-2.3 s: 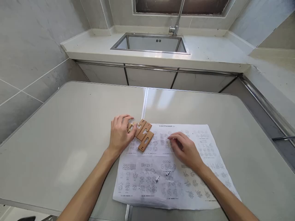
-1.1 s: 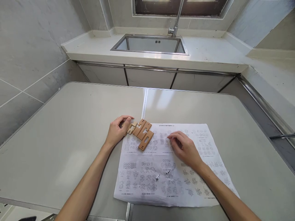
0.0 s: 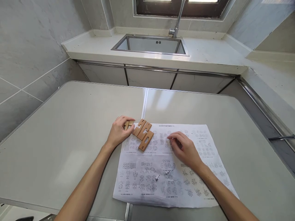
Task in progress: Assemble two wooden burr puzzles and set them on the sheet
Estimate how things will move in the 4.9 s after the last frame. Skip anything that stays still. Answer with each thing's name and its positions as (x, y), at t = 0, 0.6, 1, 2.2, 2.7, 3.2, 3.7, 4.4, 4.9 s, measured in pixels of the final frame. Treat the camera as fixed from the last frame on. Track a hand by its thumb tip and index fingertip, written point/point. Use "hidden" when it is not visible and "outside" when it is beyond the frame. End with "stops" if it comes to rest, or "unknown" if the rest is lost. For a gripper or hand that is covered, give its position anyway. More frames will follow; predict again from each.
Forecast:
notched light wooden block: (126, 125) (126, 127) (126, 127) hidden hidden hidden hidden hidden (153, 157)
notched light wooden block: (129, 125) (129, 126) (128, 125) hidden hidden hidden hidden hidden (157, 159)
notched light wooden block: (131, 123) (130, 125) (129, 125) hidden hidden hidden (164, 157) (161, 156) (161, 161)
left hand: (134, 125)/(135, 122) (133, 126)/(135, 124) (131, 126)/(136, 125) (170, 176)/(172, 183) (169, 179)/(175, 182) (167, 168)/(174, 160) (166, 161)/(172, 155) (165, 156)/(167, 144) (150, 139)/(159, 135)
right hand: (172, 139)/(168, 140) (172, 139)/(168, 140) (172, 139)/(168, 140) (172, 140)/(168, 140) (173, 140)/(168, 141) (172, 140)/(168, 141) (172, 140)/(168, 141) (169, 144)/(165, 143) (157, 168)/(154, 148)

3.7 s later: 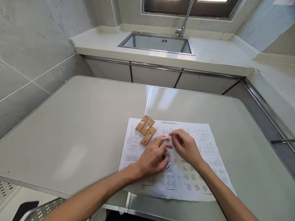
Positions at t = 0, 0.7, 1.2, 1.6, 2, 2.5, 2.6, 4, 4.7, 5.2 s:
notched light wooden block: hidden hidden (154, 150) (155, 152) (156, 150) (166, 138) (166, 138) (167, 145) (160, 133) (162, 138)
notched light wooden block: hidden hidden (158, 153) (159, 154) (160, 152) (170, 140) (170, 140) (183, 135) (173, 137) (171, 135)
notched light wooden block: (165, 152) (161, 150) (160, 153) (163, 154) (164, 152) (171, 141) (171, 141) (169, 161) stops
left hand: (167, 155)/(173, 150) (166, 151)/(169, 139) (153, 132)/(161, 130) (150, 132)/(161, 127) (152, 133)/(162, 129) (158, 136)/(163, 132) (159, 137)/(163, 133) (170, 150)/(173, 146) (164, 139)/(162, 125) (165, 142)/(164, 127)
right hand: (174, 136)/(170, 137) (171, 139)/(167, 138) (158, 162)/(156, 142) (156, 160)/(153, 142) (156, 157)/(155, 141) (166, 144)/(168, 132) (166, 145)/(168, 132) (175, 138)/(180, 127) (176, 137)/(172, 129) (175, 138)/(169, 133)

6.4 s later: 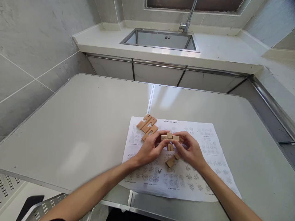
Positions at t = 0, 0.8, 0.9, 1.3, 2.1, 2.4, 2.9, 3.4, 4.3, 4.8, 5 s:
notched light wooden block: (170, 142) (170, 147) (170, 147) (171, 149) (172, 147) (172, 147) (172, 146) (172, 145) (166, 137) stops
notched light wooden block: (170, 138) (172, 141) (172, 141) (171, 143) (169, 143) (169, 143) (168, 142) (169, 142) (166, 134) stops
notched light wooden block: (172, 161) (172, 161) (172, 161) (172, 161) (172, 161) (172, 161) (172, 161) (172, 161) (172, 163) (174, 149) (180, 144)
left hand: (170, 140)/(171, 133) (169, 141)/(171, 137) (170, 142)/(172, 139) (170, 143)/(173, 140) (179, 160)/(174, 139) (179, 160)/(174, 139) (179, 160)/(174, 140) (179, 159)/(174, 139) (171, 143)/(169, 133) stops
right hand: (173, 141)/(173, 136) (173, 142)/(172, 141) (173, 142)/(171, 142) (174, 141)/(171, 143) (174, 138)/(171, 136) (174, 138)/(171, 136) (174, 139)/(171, 137) (174, 137)/(171, 136) (166, 167)/(168, 159) (167, 151)/(174, 153) (179, 140)/(178, 146)

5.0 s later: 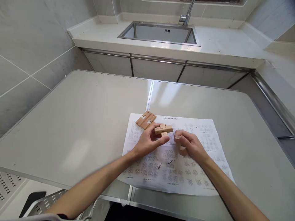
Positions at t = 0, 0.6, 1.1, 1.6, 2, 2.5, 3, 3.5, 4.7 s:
notched light wooden block: (164, 132) (164, 132) (164, 133) (164, 132) (160, 130) (164, 134) (165, 136) (167, 139) (169, 141)
notched light wooden block: (164, 130) (164, 130) (164, 130) (164, 130) (159, 125) (162, 129) (163, 131) (165, 134) (166, 135)
notched light wooden block: (178, 140) (180, 133) (181, 139) (179, 139) (172, 134) (173, 135) stops
left hand: (170, 137)/(167, 128) (170, 138)/(167, 128) (170, 138)/(167, 128) (170, 138)/(167, 128) (169, 137)/(160, 120) (172, 142)/(165, 124) (172, 145)/(167, 126) (175, 149)/(170, 128) (176, 152)/(173, 131)
right hand: (178, 136)/(177, 142) (182, 129)/(177, 138) (182, 133)/(178, 136) (178, 135)/(177, 137) (177, 134)/(169, 132) (175, 134)/(173, 132) (172, 139)/(173, 134) (172, 140)/(170, 135) (174, 138)/(170, 137)

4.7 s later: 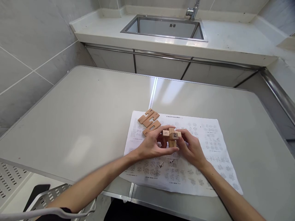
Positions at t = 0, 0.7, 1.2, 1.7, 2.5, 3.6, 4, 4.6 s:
notched light wooden block: (172, 139) (173, 141) (173, 142) (173, 141) (177, 136) (204, 120) stops
notched light wooden block: (169, 133) (170, 136) (170, 136) (170, 137) (174, 134) (204, 120) stops
notched light wooden block: (175, 136) (175, 137) (176, 139) (175, 140) (180, 138) (204, 120) stops
left hand: (179, 151)/(177, 130) (180, 154)/(178, 131) (181, 158)/(178, 129) (181, 159)/(178, 130) (178, 151)/(177, 124) (174, 145)/(177, 137) (172, 145)/(177, 145) (158, 127)/(154, 111)
right hand: (177, 136)/(173, 135) (178, 137)/(180, 145) (178, 137)/(173, 140) (178, 139)/(172, 142) (181, 131)/(181, 150) (204, 119)/(200, 121) (190, 124)/(188, 128) (186, 125)/(184, 130)

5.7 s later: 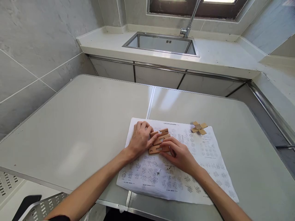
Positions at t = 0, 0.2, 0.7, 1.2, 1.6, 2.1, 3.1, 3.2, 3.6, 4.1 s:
flat wooden piece with oval slot: (159, 149) (159, 151) (161, 154) (181, 134) (177, 133) (177, 132) (175, 134) (174, 135) (171, 136) (166, 137)
flat wooden piece with side notch: (159, 133) (160, 133) (160, 132) (163, 132) (168, 135) (167, 134) (166, 134) (167, 135) (169, 135) (171, 136)
left hand: (158, 134)/(153, 134) (158, 135)/(154, 135) (159, 134)/(154, 135) (161, 131)/(157, 136) (163, 134)/(160, 140) (162, 133)/(160, 138) (163, 134)/(161, 139) (164, 135)/(161, 141) (164, 136)/(162, 142) (166, 138)/(164, 144)
right hand: (162, 152)/(159, 148) (160, 155)/(160, 149) (162, 155)/(160, 155) (180, 135)/(177, 135) (177, 137)/(173, 133) (177, 138)/(174, 128) (173, 143)/(174, 127) (172, 144)/(173, 127) (170, 145)/(171, 129) (166, 148)/(166, 132)

